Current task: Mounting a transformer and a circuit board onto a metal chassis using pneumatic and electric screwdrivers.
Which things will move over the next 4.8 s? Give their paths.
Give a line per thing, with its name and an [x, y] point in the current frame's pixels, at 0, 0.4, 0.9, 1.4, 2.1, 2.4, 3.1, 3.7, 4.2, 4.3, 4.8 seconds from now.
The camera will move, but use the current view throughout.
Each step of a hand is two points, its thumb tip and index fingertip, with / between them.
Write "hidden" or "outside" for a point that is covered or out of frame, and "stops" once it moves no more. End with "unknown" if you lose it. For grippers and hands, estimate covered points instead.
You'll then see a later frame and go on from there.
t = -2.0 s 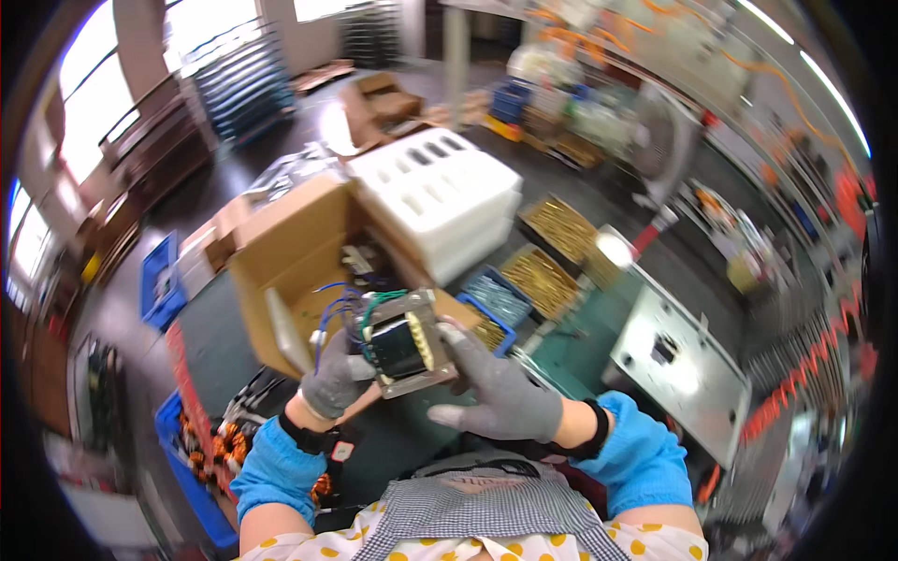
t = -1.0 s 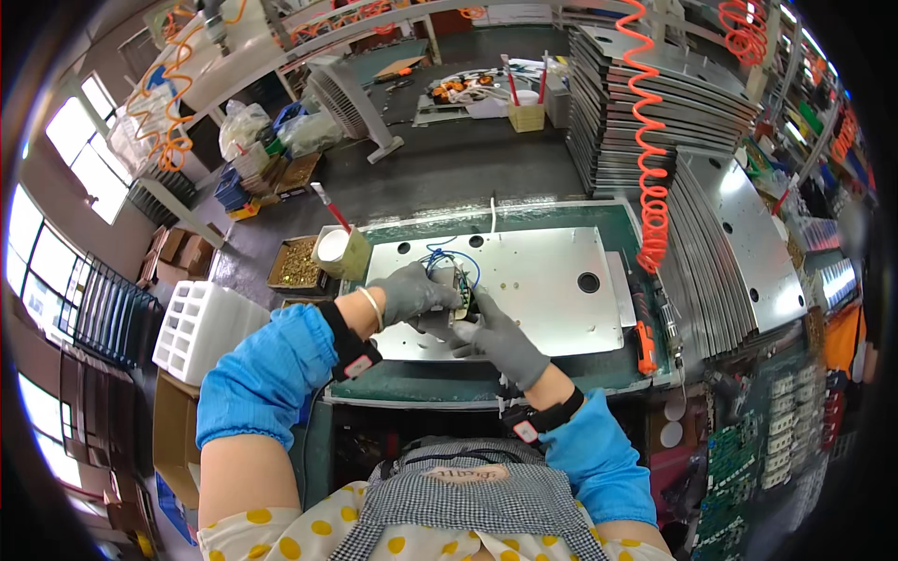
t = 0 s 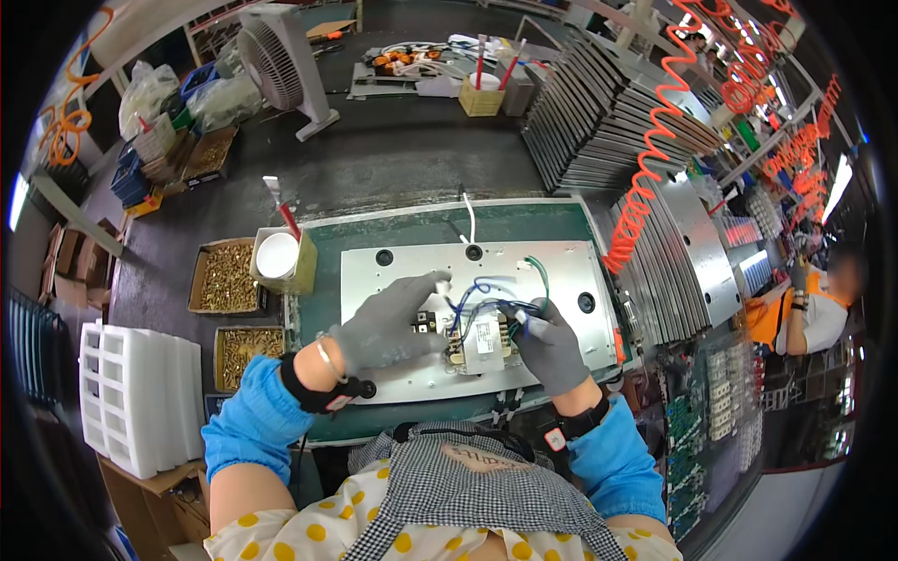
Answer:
transformer with blue and green wires: [480, 341] [490, 339] [484, 331] [494, 324] [489, 327] [484, 331] stops
left hand: [445, 351]/[440, 278] [467, 385]/[443, 298] [471, 386]/[443, 298] [491, 370]/[474, 296] [459, 382]/[444, 296] [432, 385]/[430, 311] [450, 378]/[435, 351] [469, 373]/[446, 333] [472, 374]/[449, 329] stops
right hand: [528, 323]/[526, 309] [552, 336]/[539, 327] [519, 343]/[495, 336] [516, 356]/[486, 326] [514, 342]/[493, 324] [513, 338]/[495, 325] [528, 328]/[508, 320] [523, 340]/[499, 325] [525, 339]/[496, 321] [526, 337]/[496, 316] [521, 340]/[497, 326]

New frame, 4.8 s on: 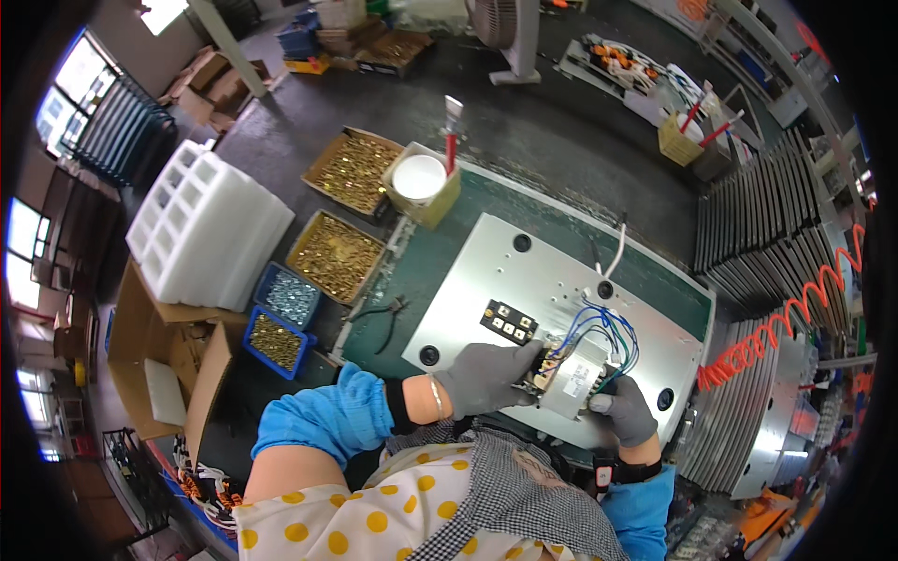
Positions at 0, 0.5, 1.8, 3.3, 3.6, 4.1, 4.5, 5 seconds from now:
pneumatic screwdriver with orange coiled hose: [689, 437] [689, 437] [689, 437] [776, 425] [726, 480] [723, 457] [724, 441] [744, 394]
small brass screw: hidden hidden hidden hidden [532, 379] [551, 391] [566, 398] [662, 415]
left hand: [526, 400]/[540, 343] [374, 265]/[364, 229] [344, 164]/[343, 157] [464, 316]/[475, 308] [524, 390]/[540, 370] [546, 400]/[559, 385] [549, 397]/[562, 365] [555, 365]/[544, 331]
right hand: [594, 403]/[580, 371] [593, 396]/[581, 365] [597, 410]/[601, 379] [762, 442]/[770, 412] [718, 514]/[769, 462] [716, 462]/[755, 422] [721, 440]/[756, 404] [696, 385]/[733, 360]

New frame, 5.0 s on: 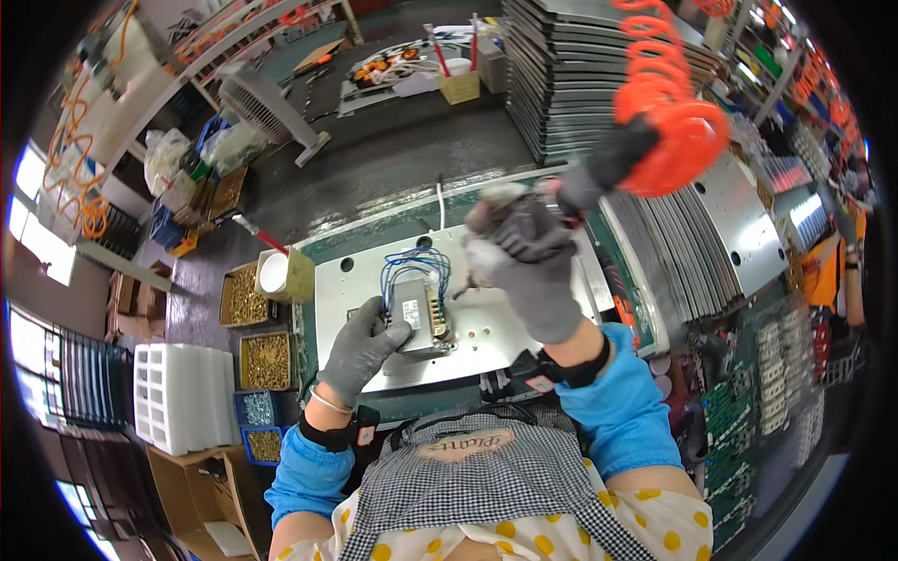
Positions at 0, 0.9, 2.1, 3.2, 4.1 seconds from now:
pneumatic screwdriver with orange coiled hose: [554, 208] [401, 218] [333, 312] [301, 321] [373, 295]
left hand: [403, 326]/[393, 309] [409, 330]/[400, 312] [393, 362]/[388, 340] [379, 346]/[393, 342] [388, 366]/[397, 355]
right hand: [472, 248]/[486, 198] [386, 264]/[385, 217] [385, 298]/[382, 233] [343, 349]/[335, 314] [411, 288]/[412, 225]

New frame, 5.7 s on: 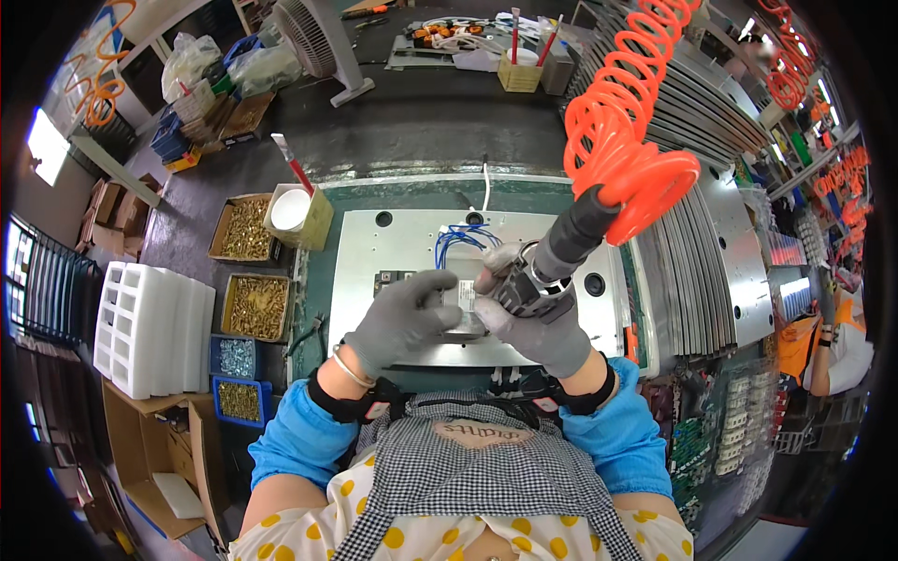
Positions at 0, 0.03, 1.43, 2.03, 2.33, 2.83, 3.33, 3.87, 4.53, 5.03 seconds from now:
pneumatic screwdriver with orange coiled hose: [544, 269] [545, 269] [525, 284] [526, 283] [526, 276] [528, 275] [660, 283] [605, 245] [490, 200] [474, 196]
small brass screw: hidden hidden hidden hidden hidden hidden [444, 331] [429, 325] [406, 299] [390, 281]
left hand: [457, 316]/[453, 287] [444, 310]/[443, 282] [396, 305]/[409, 295] [396, 309]/[407, 300] [397, 310]/[408, 300] [405, 313]/[414, 305] [444, 343]/[452, 329] [439, 337]/[439, 318] [389, 315]/[380, 282] [391, 314]/[383, 286]
right hand: [481, 305]/[491, 268] [482, 306]/[490, 271] [469, 335]/[468, 294] [471, 334]/[466, 286] [473, 328]/[470, 287] [474, 328]/[469, 286] [580, 320]/[610, 223] [557, 246]/[575, 191] [424, 234]/[437, 183] [418, 230]/[433, 189]

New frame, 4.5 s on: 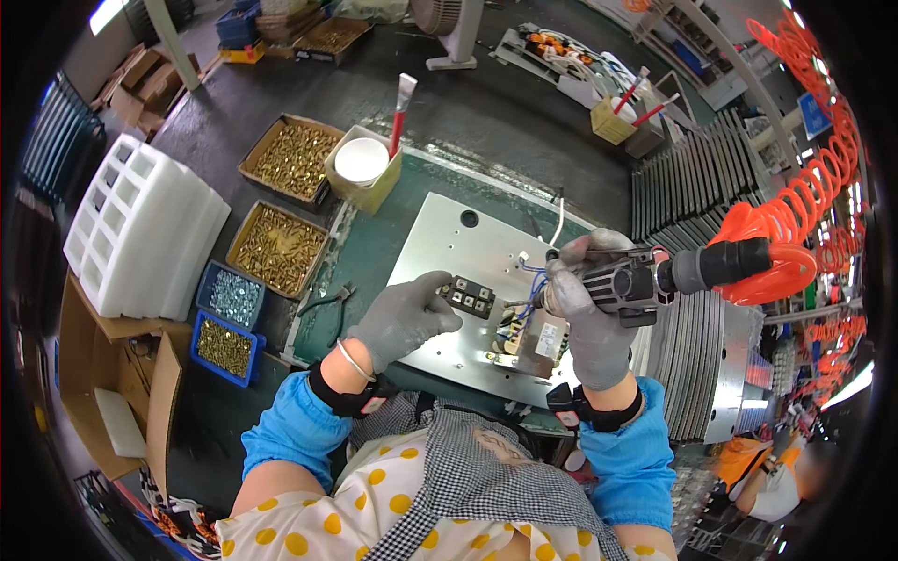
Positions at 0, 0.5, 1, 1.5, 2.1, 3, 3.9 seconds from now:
pneumatic screwdriver with orange coiled hose: [638, 280] [620, 267] [620, 265] [619, 263] [614, 262] [597, 390] [608, 334]
small brass screw: [506, 329] [492, 303] [495, 305] [496, 306] [497, 308] hidden hidden
right hand: [560, 279]/[593, 237] [550, 269]/[576, 234] [551, 276]/[574, 232] [547, 280]/[568, 233] [545, 279]/[564, 237] [515, 384]/[548, 341] [524, 338]/[565, 299]

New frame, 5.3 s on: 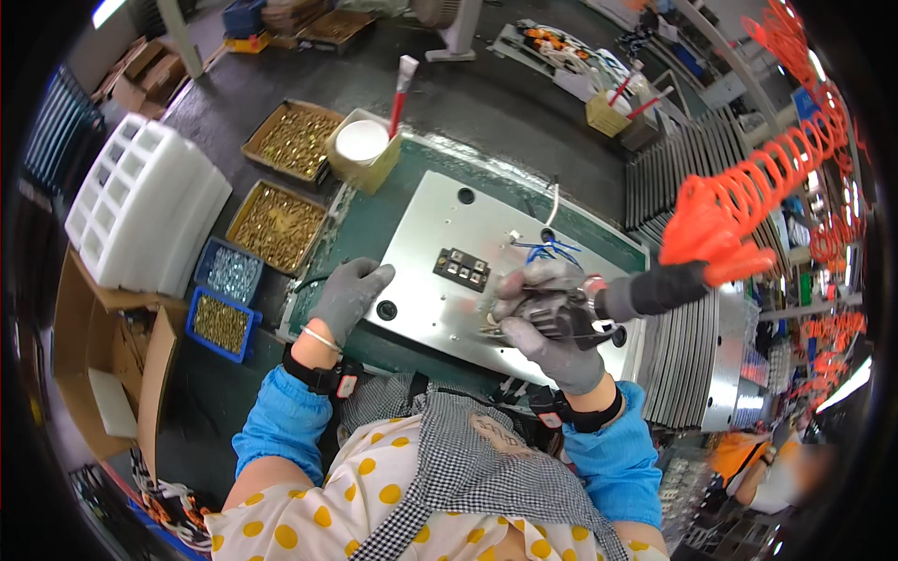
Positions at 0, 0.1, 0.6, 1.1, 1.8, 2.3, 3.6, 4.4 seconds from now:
pneumatic screwdriver with orange coiled hose: [582, 309] [597, 315] [690, 309] [640, 263] [588, 224] [603, 216] [612, 245] [650, 314]
left hand: [387, 270]/[380, 278] [385, 269]/[380, 278] [381, 257]/[368, 269] [378, 252]/[367, 267] [375, 251]/[365, 266] [374, 251]/[366, 264] [377, 253]/[373, 264] [368, 255]/[373, 259]
right hand: [509, 328]/[529, 278] [520, 336]/[545, 280] [642, 291]/[671, 268] [613, 273]/[627, 246] [574, 284]/[578, 234] [585, 274]/[582, 225] [594, 276]/[606, 233] [608, 322]/[623, 288]

